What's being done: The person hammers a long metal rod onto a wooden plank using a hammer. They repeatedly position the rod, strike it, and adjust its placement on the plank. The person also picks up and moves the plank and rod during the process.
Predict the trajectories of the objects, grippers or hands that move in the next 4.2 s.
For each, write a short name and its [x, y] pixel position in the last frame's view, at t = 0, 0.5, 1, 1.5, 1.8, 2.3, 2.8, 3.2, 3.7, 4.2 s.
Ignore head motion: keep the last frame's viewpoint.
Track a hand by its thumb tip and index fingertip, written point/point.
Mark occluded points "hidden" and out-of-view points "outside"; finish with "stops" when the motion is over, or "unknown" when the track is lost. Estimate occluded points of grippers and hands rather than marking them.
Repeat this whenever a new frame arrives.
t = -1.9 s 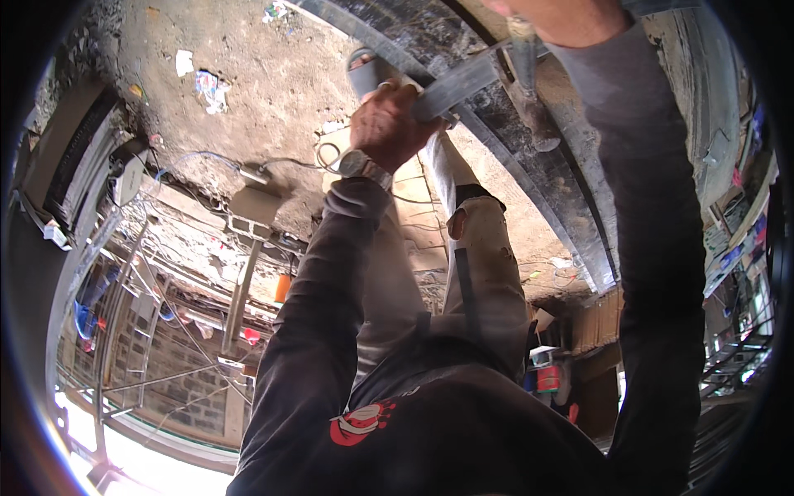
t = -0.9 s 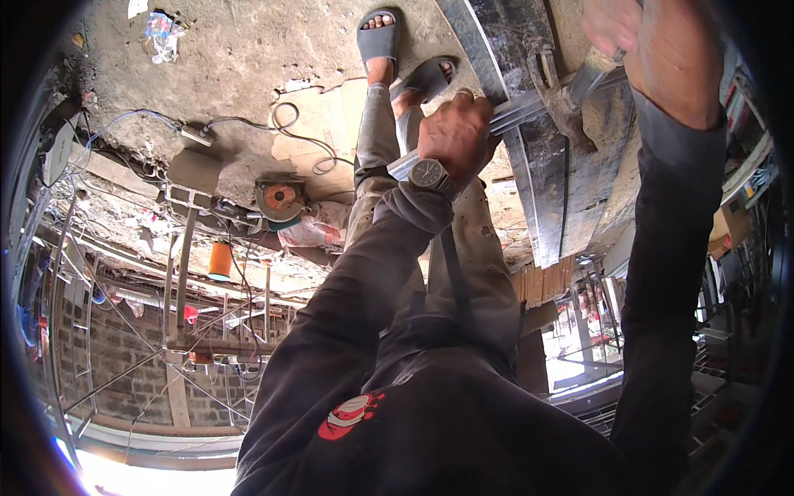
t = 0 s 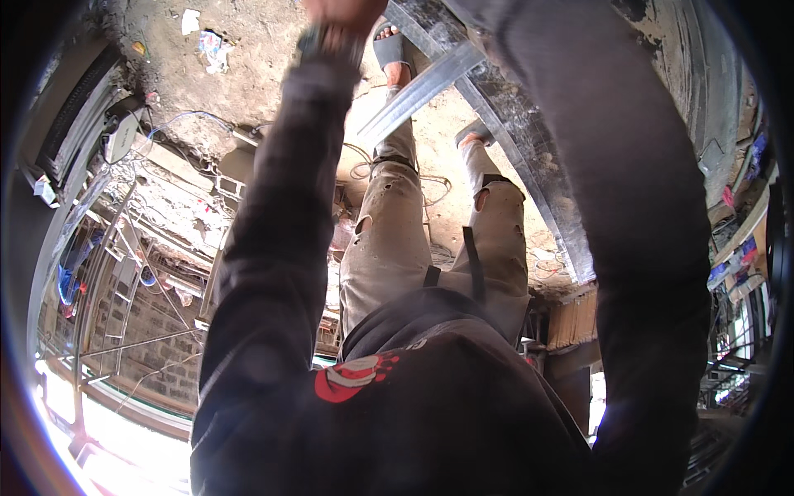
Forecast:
claw hammer: hidden hidden [575, 68] [535, 81] [547, 117] [577, 153] [616, 188] [609, 217] [566, 231] [566, 219]
long silver metal rod: [440, 77] [440, 77] [440, 77] [440, 77] [440, 77] [440, 77] [583, 3] [662, 122] outside outside
left hand: outside outside outside outside outside [488, 20]/[527, 15] [542, 53]/[564, 67] [602, 159]/[607, 161] [401, 158]/[398, 170] [385, 106]/[379, 96]
right hand: outside outside [503, 205]/[540, 201] [536, 201]/[582, 226] [573, 238]/[591, 251] [586, 257]/[600, 266] [593, 234]/[586, 244] [605, 240]/[595, 246] [565, 275]/[561, 271] [533, 226]/[526, 233]

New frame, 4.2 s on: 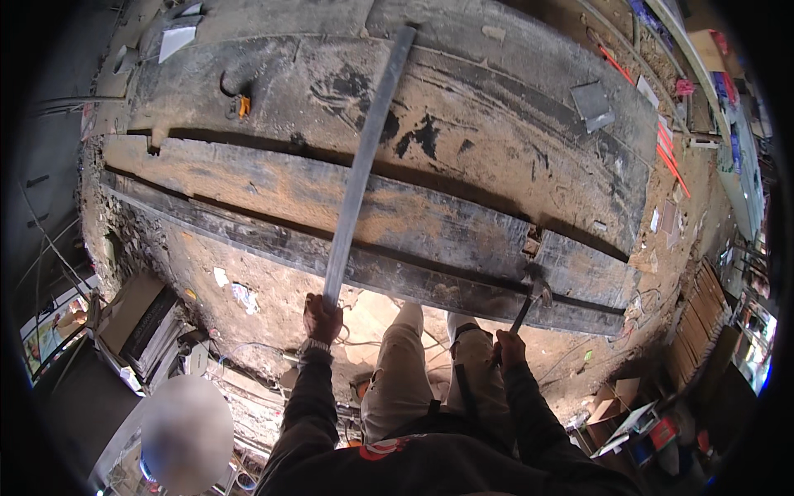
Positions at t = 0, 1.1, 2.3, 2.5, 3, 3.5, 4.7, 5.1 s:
claw hammer: [527, 301] [546, 259] [601, 212] [587, 241] hidden hidden [539, 167] [539, 167]
long silver metal rod: [363, 161] [475, 79] stops
left hand: [335, 308]/[326, 305] [388, 313]/[390, 318] [398, 336]/[401, 340] [435, 350]/[438, 352] [535, 412]/[537, 412] [552, 413]/[553, 410] [549, 386]/[550, 377] [478, 377]/[484, 365]
right hand: [500, 329]/[498, 338] [529, 290]/[534, 297] [597, 224]/[600, 217] [600, 236]/[600, 234] [558, 405]/[556, 401] [529, 420]/[525, 410] [528, 370]/[526, 361] [477, 390]/[477, 382]

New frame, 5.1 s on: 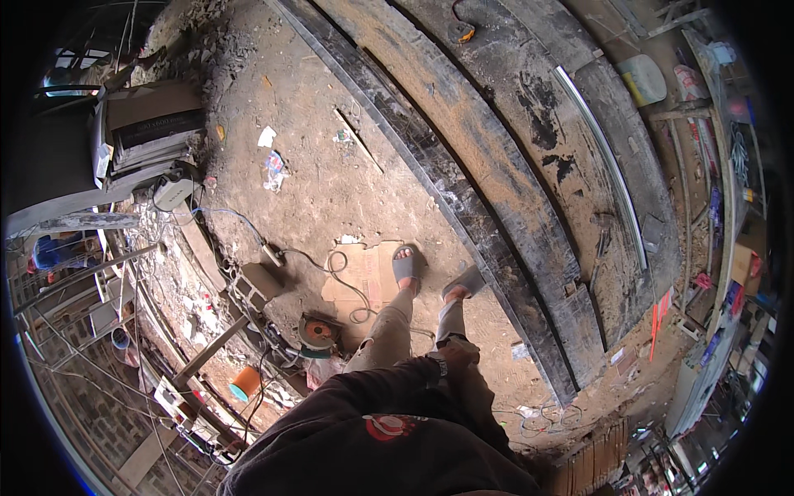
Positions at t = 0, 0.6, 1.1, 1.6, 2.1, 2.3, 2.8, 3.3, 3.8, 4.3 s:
narrow dark plank: [449, 192] [449, 192] [449, 192] [456, 197] [460, 195] [488, 192] [580, 143] [592, 157] stops
wide dusty plywood plank: [490, 161] [490, 161] [490, 161] [490, 161] [490, 161] [490, 161] [490, 161] [490, 161] [482, 189] [487, 190]
left hand: [467, 368]/[477, 361] [458, 360]/[464, 353] [442, 339]/[444, 332] [383, 261]/[395, 259] [419, 169]/[425, 175] [445, 158]/[452, 161] [542, 112]/[547, 118] [475, 206]/[476, 209] [437, 222]/[434, 230] [459, 221]/[452, 229]
right hand: [460, 379]/[462, 373] [431, 367]/[437, 353] [489, 390]/[488, 383] [478, 269]/[504, 242] [502, 298]/[521, 262] [537, 312]/[556, 280] [607, 262]/[627, 234] [593, 226]/[605, 215] [541, 218]/[549, 218] [556, 211]/[561, 215]

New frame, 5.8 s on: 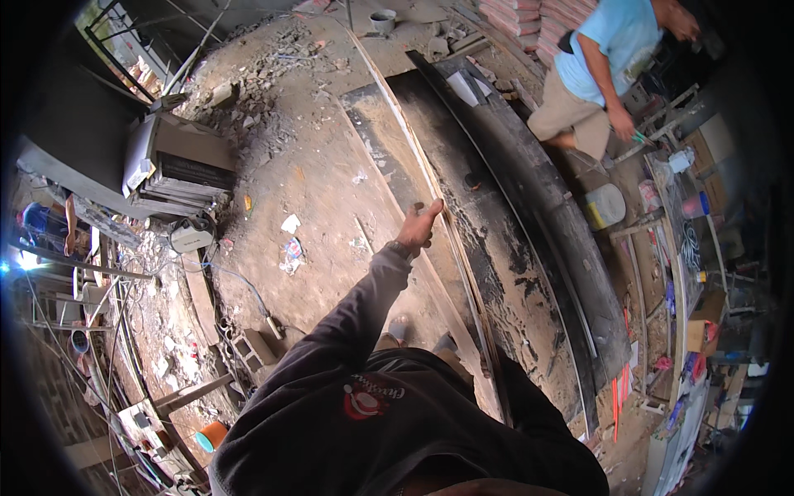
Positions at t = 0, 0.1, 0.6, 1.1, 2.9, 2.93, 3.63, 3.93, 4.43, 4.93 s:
wide dusty plywood plank: [447, 223] [442, 216] [460, 247] [377, 204] [199, 43] [199, 43] [205, 40] [212, 56] [198, 59] [190, 51]
left hand: [439, 203]/[433, 213] [440, 198]/[438, 209] [431, 248]/[435, 249] [362, 217]/[369, 218] [192, 61]/[197, 57] [192, 60]/[196, 57] [192, 67]/[195, 72] [207, 109]/[210, 114] [242, 127]/[246, 129] [216, 144]/[221, 140]
right hand: [501, 323]/[499, 342] [506, 320]/[503, 339] [553, 325]/[557, 343] [523, 295]/[533, 314] [264, 14]/[274, 15] [261, 13]/[271, 13] [233, 14]/[243, 14] [222, 37]/[230, 36] [203, 52]/[205, 48] [204, 57]/[205, 56]

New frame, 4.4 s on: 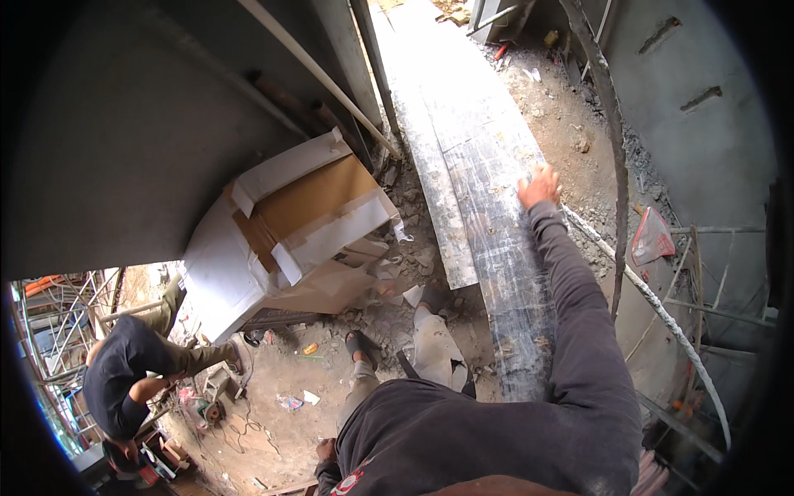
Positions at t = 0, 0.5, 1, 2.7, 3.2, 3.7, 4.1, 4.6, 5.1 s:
wide dusty plywood plank: [494, 198] [542, 298] stops
left hand: [330, 436]/[331, 436] [311, 386]/[318, 389] [312, 412]/[318, 411] unknown
right hand: [522, 183]/[538, 171] [465, 293]/[476, 277] [450, 369]/[456, 367] [131, 477]/[125, 470] [131, 459]/[128, 454] [150, 482]/[148, 479] [213, 451]/[212, 448] outside outside

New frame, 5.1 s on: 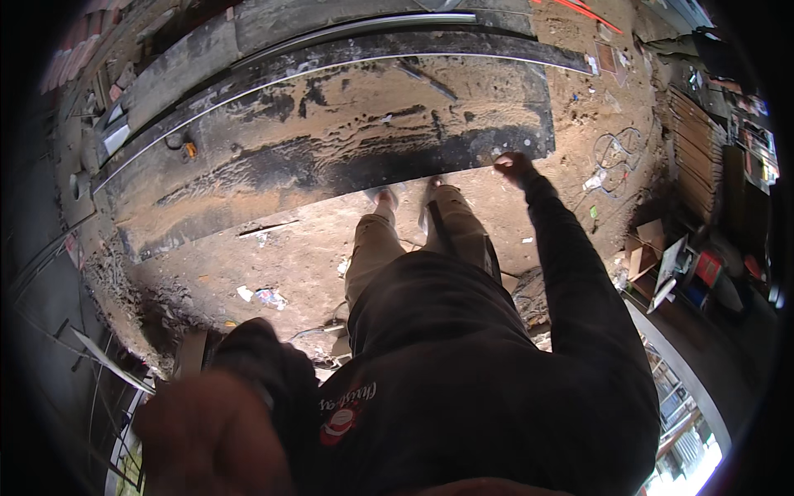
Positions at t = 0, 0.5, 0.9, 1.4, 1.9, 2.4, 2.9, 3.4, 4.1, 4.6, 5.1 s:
claw hammer: [424, 77] [426, 79] [413, 76] [408, 78] [361, 120] [360, 119] [367, 115] [243, 248] [261, 240] [189, 275] [89, 314]
orange and black tape measure: [190, 150] [190, 150] [190, 150] [190, 150] [190, 150] [204, 153] hidden hidden [295, 366] [225, 361] [126, 343]
right hand: [493, 165]/[496, 163] [452, 102]/[455, 95] [426, 90]/[425, 86] [417, 95]/[423, 86] [397, 132]/[399, 131] [417, 119]/[413, 122] [387, 122]/[396, 126] [248, 241]/[255, 230] [280, 224]/[285, 222] [209, 261]/[210, 260] [98, 306]/[100, 304]

